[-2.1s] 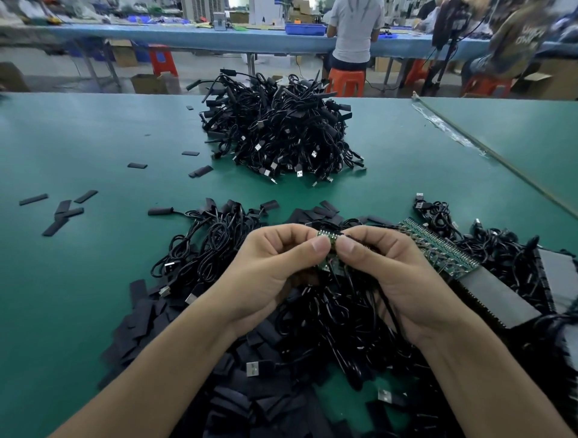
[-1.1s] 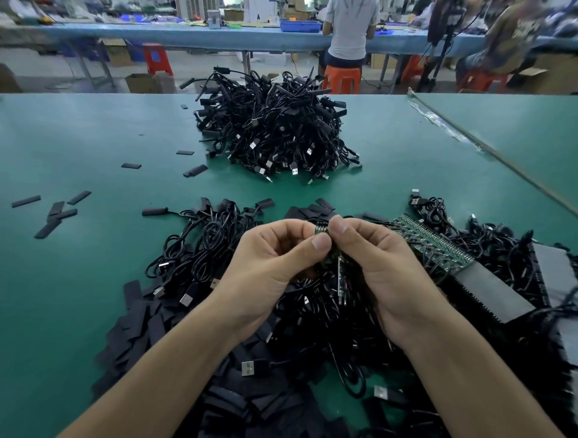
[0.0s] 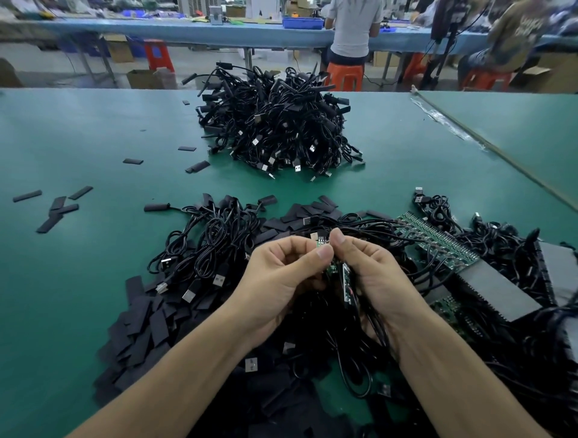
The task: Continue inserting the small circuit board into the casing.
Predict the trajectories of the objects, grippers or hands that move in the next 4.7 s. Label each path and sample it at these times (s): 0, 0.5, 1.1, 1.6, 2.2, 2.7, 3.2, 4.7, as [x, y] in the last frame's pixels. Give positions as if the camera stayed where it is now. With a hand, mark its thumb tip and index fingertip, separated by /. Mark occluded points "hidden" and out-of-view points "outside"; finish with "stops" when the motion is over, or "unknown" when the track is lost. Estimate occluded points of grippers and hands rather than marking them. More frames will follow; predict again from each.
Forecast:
small green circuit board with black cable: [323, 247] [319, 257] [315, 252] [321, 248] [321, 257] [319, 261] [318, 253] [319, 255]
green circuit board panel strip with cables: [347, 284] [345, 295] [334, 293] [338, 299] [334, 300] [324, 304] [362, 304] [386, 316]
left hand: [336, 253]/[327, 261] [330, 263]/[318, 267] [321, 255]/[320, 255] [320, 253]/[321, 248] [322, 263]/[320, 258] [319, 264]/[317, 262] [323, 257]/[319, 257] [324, 255]/[321, 261]
right hand: [329, 232]/[312, 252] [321, 238]/[312, 259] [316, 240]/[315, 252] [321, 255]/[323, 253] [325, 264]/[324, 260] [324, 263]/[320, 259] [326, 249]/[322, 260] [322, 242]/[315, 253]

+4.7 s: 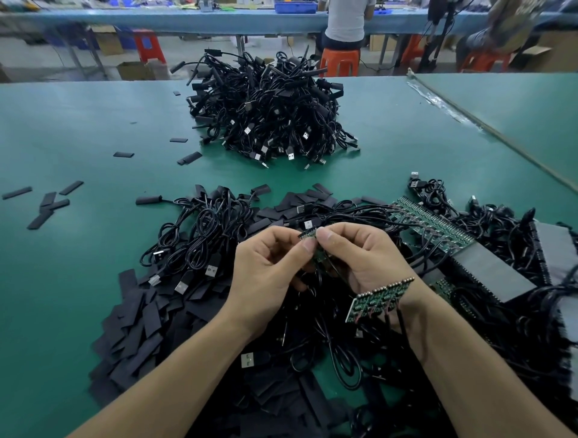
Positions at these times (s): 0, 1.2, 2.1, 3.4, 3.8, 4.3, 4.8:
small green circuit board with black cable: [311, 242] [312, 243] [307, 258] [313, 257] [313, 258] [318, 262] [318, 252]
green circuit board panel strip with cables: [379, 301] [386, 303] [389, 310] [397, 303] [404, 311] [425, 336] [422, 331]
left hand: [316, 241]/[313, 248] [319, 239]/[314, 244] [313, 240]/[312, 249] [313, 247]/[312, 252] [313, 243]/[312, 250] [321, 250]/[318, 254] [321, 257]/[319, 254]
right hand: [314, 229]/[307, 240] [315, 231]/[308, 241] [308, 239]/[305, 250] [315, 239]/[304, 253] [313, 236]/[307, 256] [318, 256]/[318, 257] [323, 258]/[322, 258]

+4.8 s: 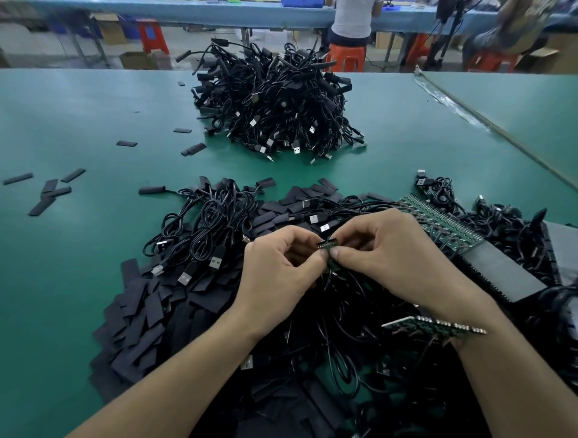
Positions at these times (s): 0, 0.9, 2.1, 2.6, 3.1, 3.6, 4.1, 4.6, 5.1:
small green circuit board with black cable: [324, 246] [322, 252] [274, 223] [274, 215] [284, 211] [283, 208] [310, 223] [312, 221] [315, 226]
green circuit board panel strip with cables: [433, 327] [429, 324] [443, 375] stops
flat black sleeve casing: hidden hidden hidden hidden hidden [298, 217] [339, 213] [338, 221] [340, 224]
left hand: [328, 251]/[325, 248] [322, 260]/[316, 261] [266, 209]/[271, 212] [266, 205]/[279, 218] [278, 207]/[291, 209] [285, 209]/[293, 213] [308, 231]/[310, 219] [307, 233]/[309, 215] [307, 234]/[316, 220]
right hand: [330, 252]/[328, 252] [327, 260]/[321, 261] [361, 209]/[356, 214] [314, 259]/[316, 257] [308, 216]/[311, 221] [304, 211]/[294, 212] [339, 220]/[334, 200] [329, 232]/[334, 211] [336, 230]/[335, 217]

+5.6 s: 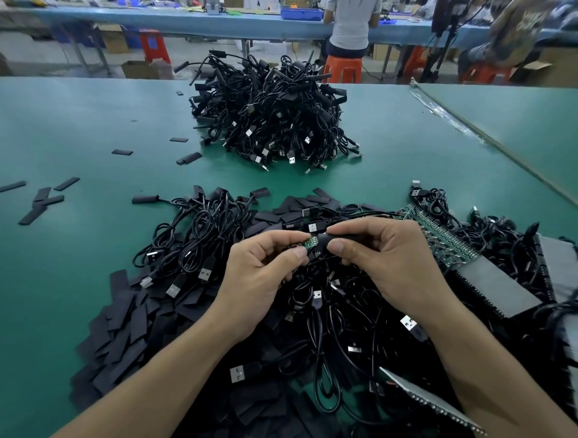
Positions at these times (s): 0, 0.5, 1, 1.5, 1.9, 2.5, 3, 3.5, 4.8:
small green circuit board with black cable: [311, 243] [313, 247] [315, 250] [313, 250] [310, 252] [313, 244] [315, 250] [315, 252] [324, 207]
flat black sleeve casing: [334, 240] [336, 244] [339, 246] [340, 251] [338, 251] [343, 244] [342, 251] [338, 251] [332, 205]
left hand: [302, 251]/[310, 239] [306, 254]/[315, 240] [307, 255]/[316, 241] [306, 254]/[314, 239] [312, 259]/[318, 243] [298, 245]/[304, 249] [303, 253]/[311, 260] [304, 255]/[311, 264] [304, 227]/[309, 238]
right hand: [330, 246]/[325, 231] [331, 252]/[328, 238] [328, 257]/[324, 235] [324, 264]/[322, 244] [322, 263]/[318, 241] [327, 254]/[325, 235] [322, 256]/[321, 239] [319, 259]/[316, 239] [359, 209]/[359, 202]

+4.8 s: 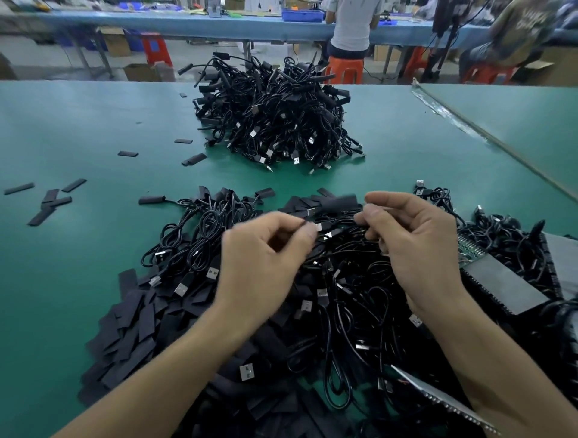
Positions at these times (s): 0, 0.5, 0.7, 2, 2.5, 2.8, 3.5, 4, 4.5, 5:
small green circuit board with black cable: [331, 206] [214, 178] hidden hidden hidden hidden hidden hidden hidden hidden
small green circuit board with black cable: hidden [325, 261] [325, 261] [285, 211] [302, 220] [295, 218] [295, 223] [285, 221] [288, 224] [301, 230]
flat black sleeve casing: [339, 204] [216, 175] hidden hidden hidden hidden hidden hidden hidden hidden
flat black sleeve casing: hidden hidden hidden hidden hidden [322, 244] [317, 243] [310, 257] [319, 253] [323, 248]
left hand: [311, 226]/[315, 237] [236, 195]/[222, 201] [244, 209]/[206, 182] [295, 225]/[284, 248] [297, 227]/[294, 239] [297, 230]/[290, 235] [295, 236]/[301, 224] [296, 245]/[295, 243] [306, 244]/[306, 243] [302, 240]/[313, 239]
right hand: [365, 208]/[364, 201] [365, 229]/[356, 222] [352, 255]/[352, 241] [312, 264]/[296, 242] [307, 269]/[291, 251] [322, 251]/[319, 235] [317, 252]/[314, 232] [309, 263]/[306, 253] [314, 259]/[309, 247] [310, 255]/[308, 229]

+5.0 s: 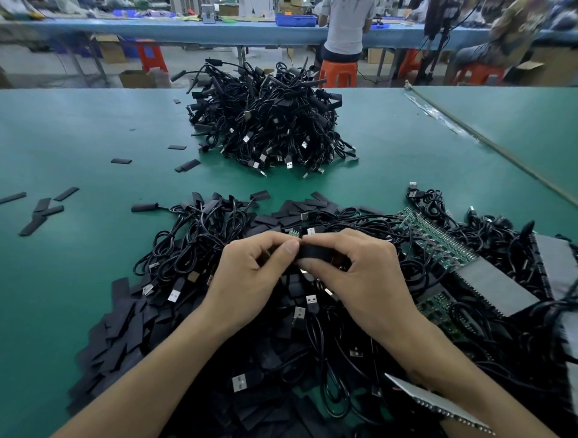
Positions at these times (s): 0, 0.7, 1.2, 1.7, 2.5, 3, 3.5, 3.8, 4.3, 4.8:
small green circuit board with black cable: [294, 235] [298, 237] [302, 244] [302, 254] [304, 259] stops
flat black sleeve casing: [315, 253] [328, 235] [329, 245] [329, 251] [329, 258] [322, 263] stops
left hand: [295, 245]/[305, 244] [288, 245]/[298, 228] [284, 247]/[303, 235] [289, 253]/[304, 239] [291, 257]/[301, 251] [300, 266]/[305, 250] [298, 267]/[302, 270] stops
right hand: [303, 260]/[300, 234] [316, 242]/[318, 228] [318, 253]/[316, 238] [317, 263]/[312, 245] [317, 270]/[313, 250] [306, 274]/[305, 257] [310, 272]/[309, 251] [311, 269]/[309, 255] [310, 273]/[307, 252] [310, 278]/[312, 260]

